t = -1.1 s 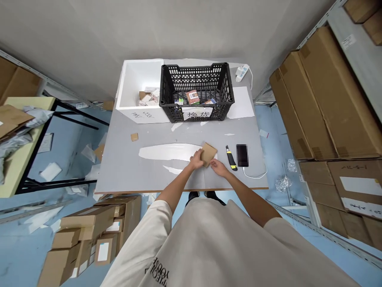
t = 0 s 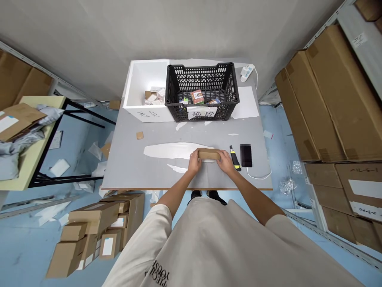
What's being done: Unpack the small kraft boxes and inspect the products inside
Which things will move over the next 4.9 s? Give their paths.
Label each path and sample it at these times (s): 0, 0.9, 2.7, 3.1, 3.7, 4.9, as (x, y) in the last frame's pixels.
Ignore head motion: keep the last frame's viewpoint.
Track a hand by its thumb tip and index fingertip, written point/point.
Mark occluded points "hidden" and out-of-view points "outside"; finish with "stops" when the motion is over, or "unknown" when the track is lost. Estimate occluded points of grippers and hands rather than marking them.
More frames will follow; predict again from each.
small kraft cardboard box: (209, 155) (209, 156) (207, 152) (207, 153) hidden (202, 151)
white wrapping paper: hidden (213, 159) (210, 162) (228, 156) (232, 159) (235, 159)
left hand: (201, 159)/(200, 149) (201, 166)/(198, 154) stops
right hand: (218, 160)/(216, 152) (219, 147)/(219, 146) (214, 164)/(212, 163) (230, 157)/(232, 155) (235, 158)/(237, 153) unknown

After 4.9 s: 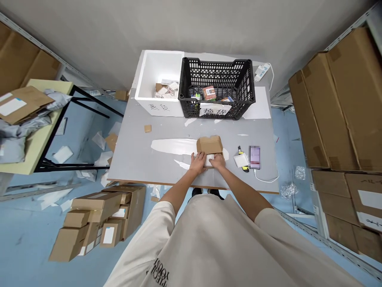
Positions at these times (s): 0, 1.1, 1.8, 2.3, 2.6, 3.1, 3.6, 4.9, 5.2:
small kraft cardboard box: (210, 149) (212, 151) (198, 146) (170, 140) stops
white wrapping paper: hidden (235, 162) (234, 162) (234, 162) (234, 162) (234, 162) (235, 162) (215, 157) (211, 160)
left hand: (206, 168)/(207, 154) (206, 172)/(206, 161) (192, 168)/(192, 160) (164, 159)/(163, 152) (161, 158)/(160, 152) (183, 159)/(185, 151) (223, 165)/(225, 158) (211, 161)/(214, 155) (208, 163)/(208, 154)

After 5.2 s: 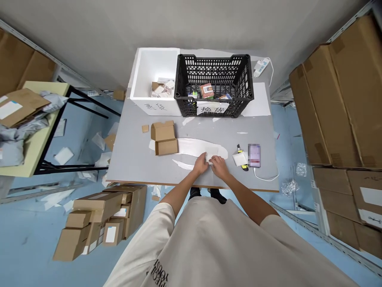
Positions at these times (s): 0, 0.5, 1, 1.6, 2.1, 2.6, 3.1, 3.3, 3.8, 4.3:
white wrapping paper: (209, 159) (211, 156) (216, 155) (216, 157) (215, 155) (214, 155) (214, 155) (214, 155) (207, 159) (210, 160)
left hand: (207, 163)/(207, 153) (209, 167)/(207, 156) (208, 166)/(208, 156) (214, 167)/(212, 161) (214, 164)/(212, 161) (209, 163)/(208, 162) (213, 164)/(211, 163) (209, 163)/(209, 163) (197, 164)/(198, 161) (206, 158)/(204, 157)
right hand: (214, 165)/(209, 161) (214, 167)/(213, 165) (229, 165)/(228, 165) (220, 167)/(218, 157) (217, 166)/(216, 156) (217, 166)/(216, 156) (217, 166)/(216, 156) (217, 166)/(216, 156) (214, 165)/(215, 157) (215, 159)/(216, 164)

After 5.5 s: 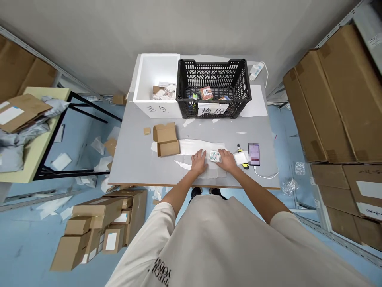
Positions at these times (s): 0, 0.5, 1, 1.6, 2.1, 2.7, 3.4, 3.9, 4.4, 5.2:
white wrapping paper: (211, 167) (210, 160) stops
small white product box with green print: (215, 156) (213, 151) (219, 146) (216, 150) (214, 150) (214, 148) (214, 150) (208, 148) (185, 126) (171, 106)
left hand: (207, 166)/(206, 152) (211, 162)/(213, 148) (219, 160)/(221, 144) (219, 163)/(220, 142) (215, 162)/(217, 143) (216, 160)/(215, 139) (215, 164)/(215, 146) (209, 162)/(205, 146) (175, 133)/(170, 122) (152, 105)/(152, 99)
right hand: (217, 163)/(218, 151) (219, 162)/(218, 146) (219, 155)/(222, 142) (219, 162)/(218, 145) (220, 161)/(218, 146) (220, 161)/(219, 141) (222, 163)/(220, 148) (217, 161)/(213, 144) (182, 132)/(182, 117) (161, 104)/(162, 99)

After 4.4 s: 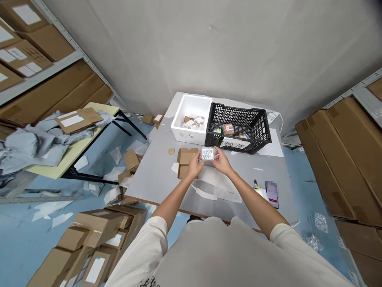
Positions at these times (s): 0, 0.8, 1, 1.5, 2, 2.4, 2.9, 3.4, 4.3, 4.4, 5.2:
white wrapping paper: (216, 185) (216, 185) (216, 185) (216, 185) (216, 185) (223, 185) (223, 188) (220, 186) (190, 168) stops
small white product box with green print: (208, 153) (198, 134) (198, 133) (195, 125) stops
left hand: (206, 160)/(203, 150) (189, 133)/(190, 128) (189, 133)/(191, 128) (193, 143)/(194, 135) (213, 165)/(215, 158) (227, 187)/(229, 182) (224, 190)/(227, 183) (220, 184)/(220, 185) (183, 174)/(186, 169) (184, 176)/(188, 170) (207, 177)/(212, 172)
right hand: (212, 160)/(214, 148) (196, 134)/(197, 130) (196, 133)/(196, 129) (198, 140)/(197, 136) (225, 162)/(222, 159) (238, 186)/(235, 180) (236, 192)/(236, 184) (230, 186)/(229, 186) (189, 175)/(188, 173) (190, 175)/(188, 172) (219, 182)/(217, 178)

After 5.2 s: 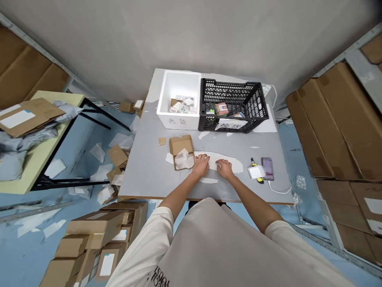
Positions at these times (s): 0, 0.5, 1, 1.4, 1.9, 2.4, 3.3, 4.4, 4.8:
white wrapping paper: (256, 171) (254, 171) (257, 170) (256, 172) (235, 167) (237, 165) (232, 168) (236, 167) (236, 166)
left hand: (207, 164)/(211, 158) (252, 175)/(253, 170) (263, 178)/(262, 170) (262, 176)/(262, 165) (241, 173)/(238, 162) (234, 175)/(235, 169) (232, 177)/(232, 170) (240, 180)/(239, 175) (240, 179)/(239, 176)
right hand: (219, 166)/(216, 163) (264, 174)/(261, 169) (269, 174)/(266, 170) (266, 173)/(263, 170) (246, 169)/(241, 164) (249, 167)/(248, 159) (238, 178)/(237, 171) (250, 178)/(248, 177) (247, 180)/(242, 172)

